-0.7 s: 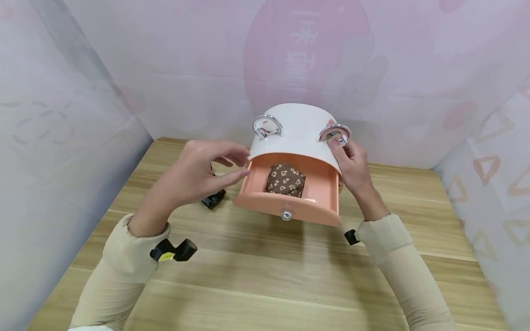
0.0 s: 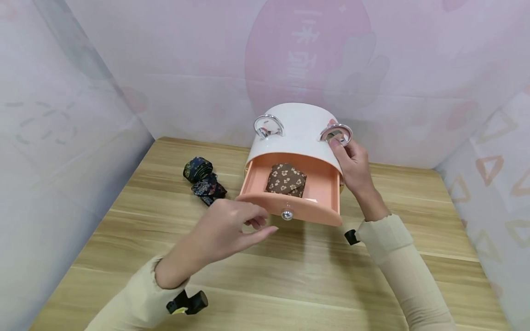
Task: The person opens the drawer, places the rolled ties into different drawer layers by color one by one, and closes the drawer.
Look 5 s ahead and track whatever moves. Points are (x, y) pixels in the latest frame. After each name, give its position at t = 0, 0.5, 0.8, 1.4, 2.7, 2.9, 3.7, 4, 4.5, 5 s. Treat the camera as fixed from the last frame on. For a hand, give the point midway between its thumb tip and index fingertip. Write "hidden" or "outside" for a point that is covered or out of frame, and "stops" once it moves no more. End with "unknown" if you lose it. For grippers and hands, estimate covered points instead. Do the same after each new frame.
peach-pink drawer: (290, 194) (290, 194) (290, 194) (291, 188) (293, 178) (293, 176) (293, 172) stops
left hand: (264, 226) (278, 223) (281, 220) (283, 213) (284, 195) (285, 193) (286, 187) (287, 185) (287, 182) (287, 179)

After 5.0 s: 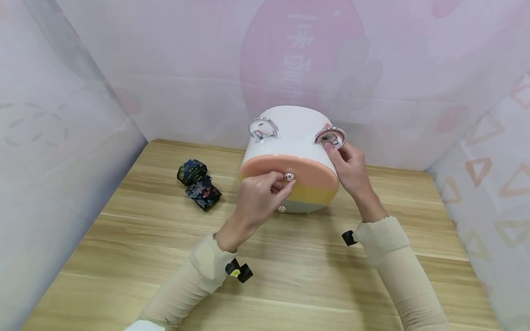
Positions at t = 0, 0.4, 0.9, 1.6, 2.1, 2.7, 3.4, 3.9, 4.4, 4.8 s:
yellow drawer: (297, 193) (297, 193) (297, 193) (297, 193) (286, 190) (288, 191) (288, 193) (287, 195) (287, 198) (285, 201)
left hand: (282, 182) (282, 180) (279, 188) (277, 203) (281, 199) (280, 199) (280, 203) (280, 208) (279, 214) (278, 217)

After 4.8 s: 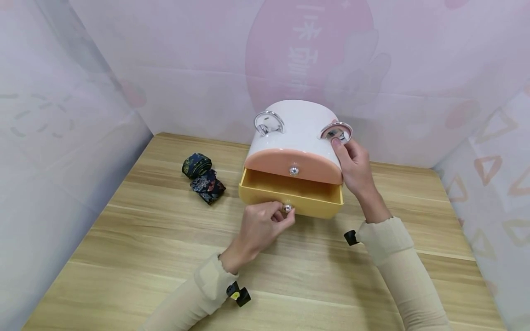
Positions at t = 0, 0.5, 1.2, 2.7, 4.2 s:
yellow drawer: (291, 195) (290, 197) (291, 200) (290, 207) (291, 207)
left hand: (282, 212) (282, 217) (282, 223) (281, 238) (196, 198)

